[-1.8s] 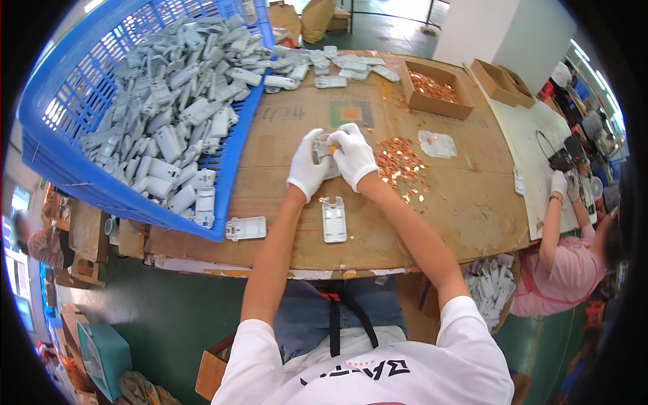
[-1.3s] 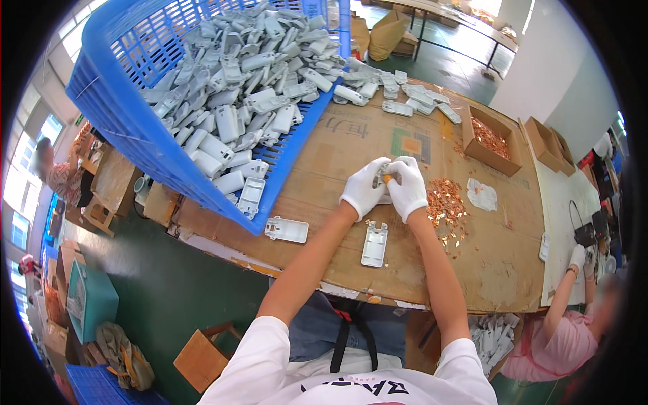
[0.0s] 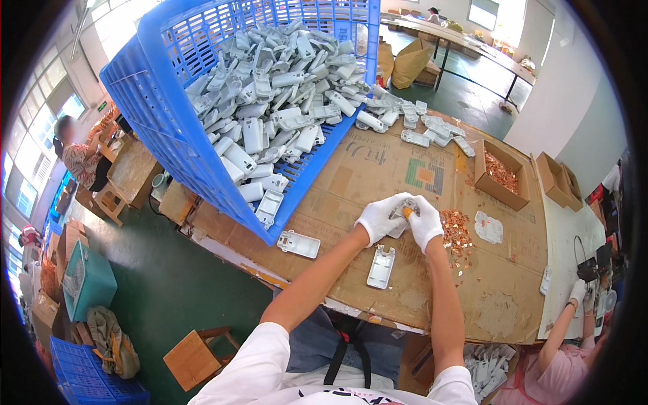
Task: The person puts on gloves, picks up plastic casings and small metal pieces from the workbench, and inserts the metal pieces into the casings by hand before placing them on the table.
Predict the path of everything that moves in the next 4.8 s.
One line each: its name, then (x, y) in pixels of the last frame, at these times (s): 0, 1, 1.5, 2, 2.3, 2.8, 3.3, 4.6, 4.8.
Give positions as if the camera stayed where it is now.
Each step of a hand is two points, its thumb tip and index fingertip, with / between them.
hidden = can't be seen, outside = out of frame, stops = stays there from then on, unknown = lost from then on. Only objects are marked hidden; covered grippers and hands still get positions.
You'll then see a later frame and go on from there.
grey plastic casing: (401, 217) (399, 214) (402, 209) (403, 210) (404, 211) (399, 199) stops
left hand: (404, 222)/(408, 197) (402, 216)/(405, 193) (406, 215)/(410, 193) (408, 214)/(414, 193) (408, 215)/(414, 195) (404, 199)/(406, 184) (400, 198)/(403, 188) stops
right hand: (409, 212)/(409, 202) (403, 208)/(404, 200) (407, 204)/(404, 196) (411, 204)/(408, 198) (411, 204)/(408, 200) (410, 212)/(404, 189) (406, 213)/(400, 195) stops

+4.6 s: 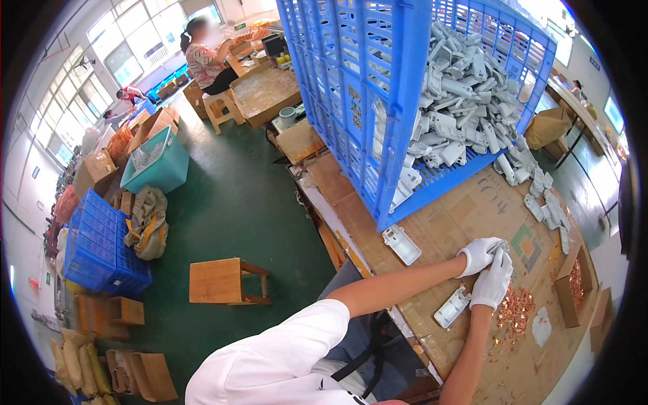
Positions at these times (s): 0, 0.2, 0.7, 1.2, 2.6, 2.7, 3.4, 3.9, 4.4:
grey plastic casing: (496, 253) (498, 253) (498, 254) (496, 251) hidden hidden (548, 390) hidden hidden
left hand: (498, 255)/(505, 246) (497, 254)/(504, 246) (499, 255)/(505, 246) (497, 252)/(503, 243) (503, 266)/(514, 260) (500, 260)/(511, 259) (494, 258)/(502, 263) (471, 232)/(482, 230) (389, 185)/(399, 177)
right hand: (491, 272)/(502, 251) (492, 272)/(500, 253) (493, 272)/(503, 253) (491, 272)/(501, 251) (498, 264)/(508, 257) (499, 264)/(509, 257) (538, 390)/(543, 390) (437, 215)/(437, 190) (416, 209)/(412, 193)

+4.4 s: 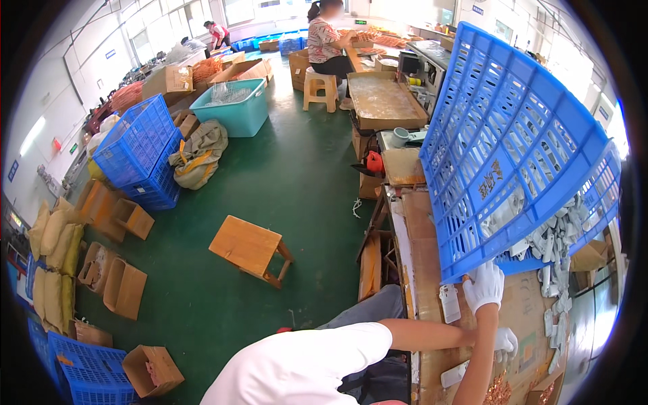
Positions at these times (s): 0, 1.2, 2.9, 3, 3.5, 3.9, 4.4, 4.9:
grey plastic casing: hidden hidden (498, 347) (499, 348) (503, 350) (508, 338) (507, 340) (501, 351)
left hand: (465, 248)/(474, 245) (508, 326)/(515, 323) (505, 338)/(507, 330) (508, 340)/(507, 334) (503, 340)/(506, 340) (504, 333)/(522, 325) (504, 345)/(520, 332) (502, 354)/(517, 344)
right hand: (469, 277)/(473, 262) (492, 297)/(504, 285) (501, 389)/(502, 384) (500, 387)/(502, 382) (499, 387)/(500, 386) (497, 389)/(498, 387) (511, 349)/(516, 345) (508, 352)/(513, 349)

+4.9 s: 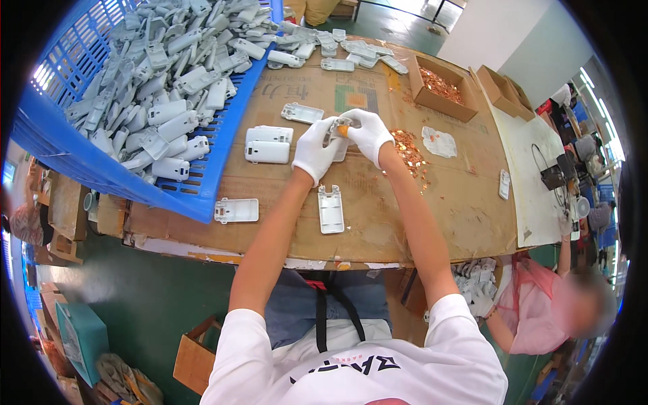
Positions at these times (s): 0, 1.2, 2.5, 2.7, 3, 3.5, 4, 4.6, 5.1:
left hand: (340, 138)/(336, 117) (338, 148)/(336, 123) (342, 149)/(339, 125) (343, 149)/(341, 125) (345, 149)/(341, 126) (344, 150)/(341, 129) (331, 134)/(320, 117) (334, 134)/(329, 119) (336, 127)/(329, 114)
right hand: (343, 128)/(343, 120) (346, 142)/(342, 131) (345, 141)/(343, 135) (345, 141)/(345, 136) (345, 141)/(346, 135) (346, 141)/(347, 136) (344, 146)/(337, 123) (342, 142)/(331, 124) (346, 143)/(337, 121)

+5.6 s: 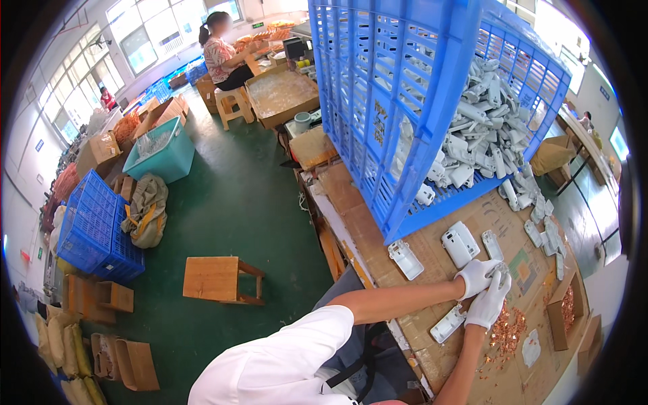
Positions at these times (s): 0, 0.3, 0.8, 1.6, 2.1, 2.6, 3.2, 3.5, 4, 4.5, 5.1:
grey plastic casing: (497, 273) (499, 273) (499, 273) (498, 272) (496, 268) (495, 268) (493, 269) (504, 281) (529, 393) (554, 387) hidden
grey plastic casing: (492, 246) (492, 246) (492, 246) (492, 246) (492, 246) (492, 246) (492, 246) (492, 246) (489, 244) (489, 256) (485, 277)
left hand: (496, 276)/(500, 264) (496, 276)/(499, 266) (497, 275)/(500, 264) (495, 275)/(498, 262) (495, 270)/(499, 259) (486, 278)/(488, 283) (486, 270)/(491, 258) (490, 277)/(500, 265) (483, 270)/(492, 255) (490, 267)/(487, 262) (488, 273)/(498, 254)
right hand: (490, 290)/(499, 272) (490, 289)/(498, 273) (491, 290)/(499, 272) (490, 290)/(498, 271) (492, 286)/(498, 265) (475, 276)/(482, 267) (480, 279)/(491, 267) (498, 288)/(506, 281) (530, 397)/(533, 395) outside outside

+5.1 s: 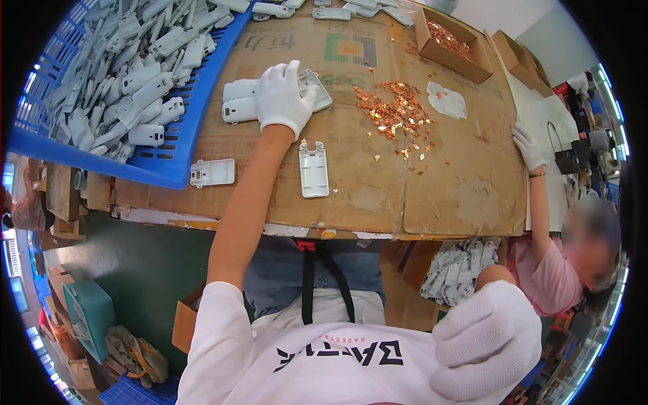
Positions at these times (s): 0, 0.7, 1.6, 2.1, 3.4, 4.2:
left hand: (311, 86)/(300, 63) (302, 90)/(309, 60) (299, 96)/(312, 67) (303, 92)/(309, 59) (311, 95)/(311, 75) (319, 106)/(317, 85)
right hand: (439, 388)/outside (426, 144)/(418, 130) (405, 135)/(405, 130) (406, 147)/(401, 129) (320, 90)/(324, 80) (323, 96)/(327, 88)

